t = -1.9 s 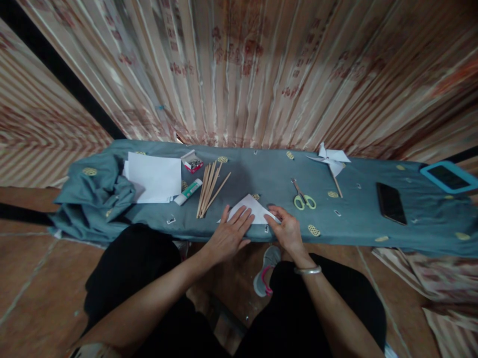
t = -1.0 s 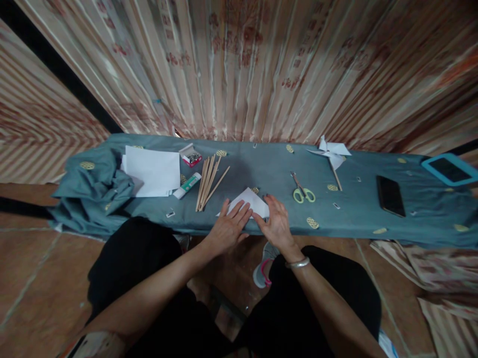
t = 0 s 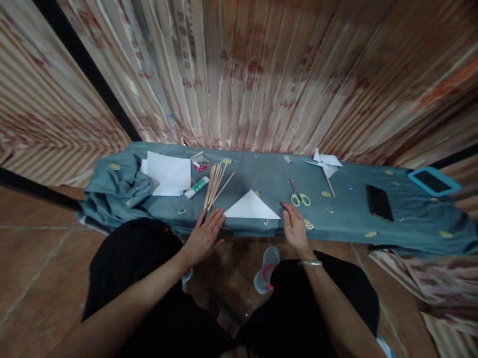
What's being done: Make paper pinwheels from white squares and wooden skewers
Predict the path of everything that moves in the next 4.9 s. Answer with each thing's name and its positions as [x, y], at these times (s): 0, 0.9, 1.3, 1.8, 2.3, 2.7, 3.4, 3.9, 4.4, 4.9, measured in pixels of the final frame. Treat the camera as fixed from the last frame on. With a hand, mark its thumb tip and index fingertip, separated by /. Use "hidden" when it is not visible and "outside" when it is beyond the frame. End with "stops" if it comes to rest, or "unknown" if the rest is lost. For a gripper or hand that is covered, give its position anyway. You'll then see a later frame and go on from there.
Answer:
creased white paper square: [251, 208] [244, 181] [243, 193] [243, 185] [246, 169] [233, 156] [227, 156] [246, 174] [245, 169] [229, 150]
green-handled scissors: [298, 195] [298, 195] [298, 195] [293, 191] [285, 189] [256, 195] [245, 203] [258, 195] [262, 190] [247, 199]
left hand: [221, 235]/[227, 217] [218, 184]/[231, 189] [230, 179]/[231, 174] [231, 168]/[231, 170] [235, 164]/[229, 164] [221, 154]/[217, 153] [215, 153]/[211, 151] [232, 166]/[229, 166] [232, 165]/[228, 166] [217, 152]/[212, 152]
right hand: [284, 212]/[280, 204] [262, 196]/[259, 195] [280, 196]/[271, 187] [294, 196]/[294, 195] [283, 193]/[286, 191] [258, 196]/[252, 195] [242, 204]/[238, 198] [256, 189]/[256, 191] [261, 183]/[259, 187] [245, 203]/[237, 199]

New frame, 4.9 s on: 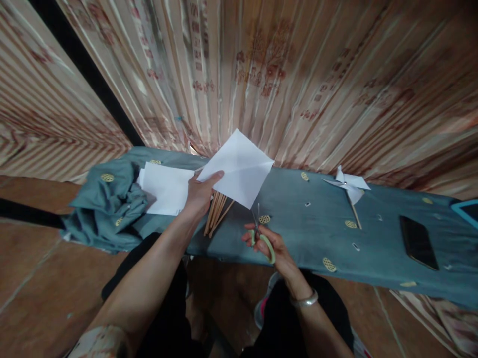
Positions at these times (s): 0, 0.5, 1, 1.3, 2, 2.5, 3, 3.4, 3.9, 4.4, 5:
creased white paper square: [240, 168] [248, 174] [249, 176] [249, 176] [249, 176] [252, 181] [252, 181] [255, 185] [255, 186] [256, 188] [256, 189]
left hand: [225, 172]/[219, 169] [232, 177]/[226, 174] [233, 179]/[229, 176] [233, 179]/[228, 175] [232, 179]/[228, 176] [235, 182]/[230, 179] [236, 183]/[231, 180] [241, 186]/[236, 182] stops
right hand: [256, 242]/[246, 229] [253, 241]/[244, 230] [252, 240]/[244, 230] [252, 241]/[244, 230] [248, 241]/[244, 231] [248, 241]/[245, 230] [248, 240]/[245, 230] [248, 238]/[248, 232] [249, 237]/[253, 236] [250, 236]/[251, 236] [248, 237]/[249, 233]

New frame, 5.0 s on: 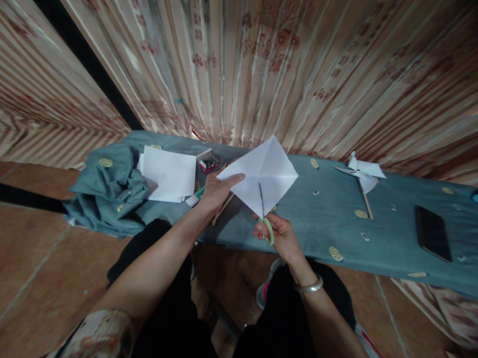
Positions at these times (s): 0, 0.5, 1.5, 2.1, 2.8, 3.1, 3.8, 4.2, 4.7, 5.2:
creased white paper square: [263, 175] [263, 176] [270, 218] [291, 188] [260, 182] [256, 174] [247, 163] stops
green-handled scissors: [264, 219] [264, 220] [314, 221] [323, 205] [292, 197] [285, 203] [256, 229] stops
left hand: [247, 175]/[242, 171] [247, 175]/[242, 171] [257, 207]/[254, 200] [258, 194]/[268, 194] [262, 201]/[254, 188] [257, 192]/[248, 179] [251, 182]/[243, 169] stops
right hand: [253, 225]/[254, 221] [254, 225]/[252, 221] [295, 224]/[304, 209] [302, 203]/[310, 201] [274, 199]/[281, 198] [269, 206]/[275, 201] [246, 233]/[242, 230] stops

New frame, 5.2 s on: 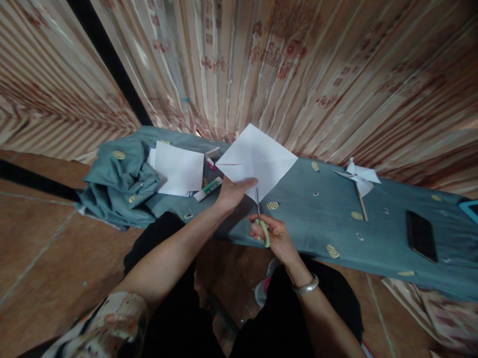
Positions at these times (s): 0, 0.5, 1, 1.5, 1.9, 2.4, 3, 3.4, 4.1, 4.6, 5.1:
creased white paper square: [255, 162] [255, 161] [256, 162] [262, 168] [261, 167] [263, 171] [266, 175] [267, 176] [267, 177] [261, 172] [259, 186]
green-handled scissors: [261, 222] [260, 221] [260, 220] [263, 220] [263, 219] [265, 218] [266, 218] [267, 218] [267, 218] [265, 224] [306, 213]
left hand: [258, 180]/[251, 170] [258, 179]/[251, 171] [254, 178]/[249, 175] [256, 185]/[251, 178] [257, 185]/[252, 176] [259, 188]/[253, 181] [262, 191]/[257, 185] [263, 193]/[258, 187] [263, 194]/[258, 188] [259, 188]/[253, 181] [251, 199]/[247, 189]
right hand: [250, 226]/[248, 222] [249, 227]/[249, 223] [249, 227]/[250, 222] [252, 223]/[251, 220] [252, 223]/[252, 220] [253, 222]/[253, 220] [253, 221]/[253, 219] [253, 221]/[255, 220] [253, 221]/[255, 221] [252, 224]/[252, 221] [294, 212]/[290, 209]

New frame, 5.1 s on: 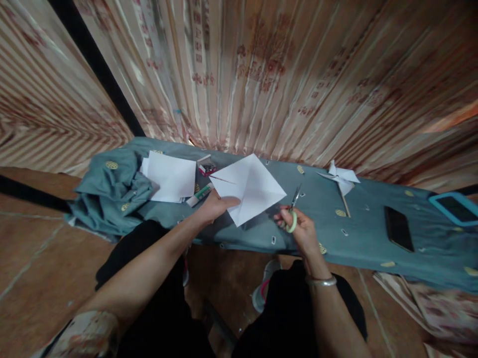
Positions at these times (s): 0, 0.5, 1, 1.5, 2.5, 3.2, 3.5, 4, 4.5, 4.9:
creased white paper square: [248, 189] [258, 219] [268, 192] [250, 178] [245, 171] [244, 172] [244, 172] [246, 175] [248, 176] [249, 179]
green-handled scissors: [291, 212] [291, 214] [298, 205] [281, 206] [259, 224] stops
left hand: [240, 201]/[237, 193] [247, 229]/[247, 219] [264, 220]/[261, 214] [252, 195]/[245, 185] [247, 190]/[243, 178] [247, 191]/[243, 179] [247, 191]/[242, 179] [249, 194]/[244, 182] [249, 197]/[243, 188] [249, 199]/[244, 191]
right hand: [280, 211]/[278, 209] [277, 219]/[278, 210] [281, 202]/[287, 201] [276, 198]/[268, 203] [251, 227]/[245, 224] stops

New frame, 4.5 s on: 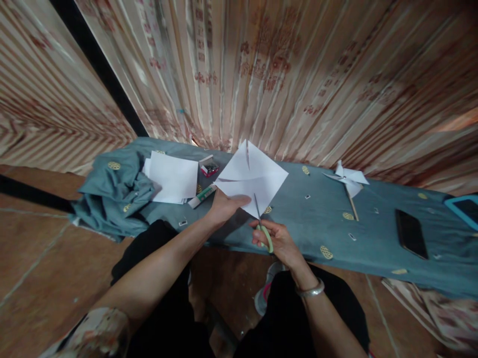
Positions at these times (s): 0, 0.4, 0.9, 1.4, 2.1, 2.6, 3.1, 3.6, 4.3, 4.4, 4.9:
creased white paper square: [251, 177] [252, 180] [255, 184] [255, 185] [254, 188] [254, 186] [236, 184] [264, 220] [266, 180] [266, 180] [247, 158]
green-handled scissors: [261, 227] [262, 227] [263, 227] [263, 226] [264, 227] [263, 230] [297, 229] [300, 221] [297, 196] [296, 195] [269, 220]
left hand: [252, 199]/[246, 189] [252, 202]/[246, 193] [254, 204]/[250, 194] [255, 206]/[252, 200] [256, 208]/[251, 197] [254, 206]/[249, 195] [238, 204]/[234, 193] [253, 232]/[253, 220] [268, 198]/[261, 189] [267, 198]/[259, 188] [247, 175]/[242, 172]
right hand: [251, 232]/[250, 228] [251, 232]/[250, 228] [250, 233]/[249, 227] [250, 230]/[250, 221] [250, 229]/[254, 222] [249, 233]/[251, 224] [285, 231]/[281, 225] [286, 227]/[283, 213] [282, 192]/[284, 192] [281, 193]/[283, 191] [261, 218]/[253, 215]

